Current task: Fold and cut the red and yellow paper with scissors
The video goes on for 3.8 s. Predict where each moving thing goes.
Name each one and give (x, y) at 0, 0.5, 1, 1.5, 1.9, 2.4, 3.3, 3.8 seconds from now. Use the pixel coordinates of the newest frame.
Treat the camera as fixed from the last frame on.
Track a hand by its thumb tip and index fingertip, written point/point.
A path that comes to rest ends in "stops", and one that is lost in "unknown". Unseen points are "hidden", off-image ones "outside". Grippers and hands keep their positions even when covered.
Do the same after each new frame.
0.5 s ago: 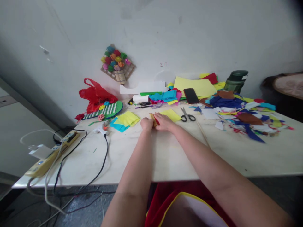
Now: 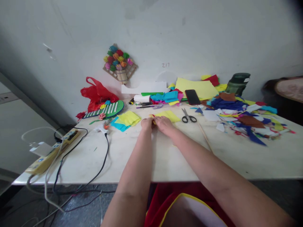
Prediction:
red and yellow folded paper: (160, 116) (158, 115) (157, 116) (155, 115) (154, 115) (152, 116) (149, 116) (148, 116)
black-handled scissors: (187, 117) (187, 117) (187, 116) (186, 116) (184, 116) (184, 117) (175, 119) (168, 124)
left hand: (165, 120)/(164, 120) (161, 118)/(164, 118) (162, 116)/(164, 117) (161, 113)/(162, 114) (159, 114)/(160, 114) (157, 115)/(158, 114) (155, 116)/(156, 115) (155, 116)/(156, 114)
right hand: (168, 124)/(164, 122) (165, 127)/(161, 122) (185, 112)/(186, 109) (195, 117)/(201, 116) (195, 120)/(200, 116) (193, 121)/(195, 119) (184, 119)/(184, 123) (176, 124)/(178, 129)

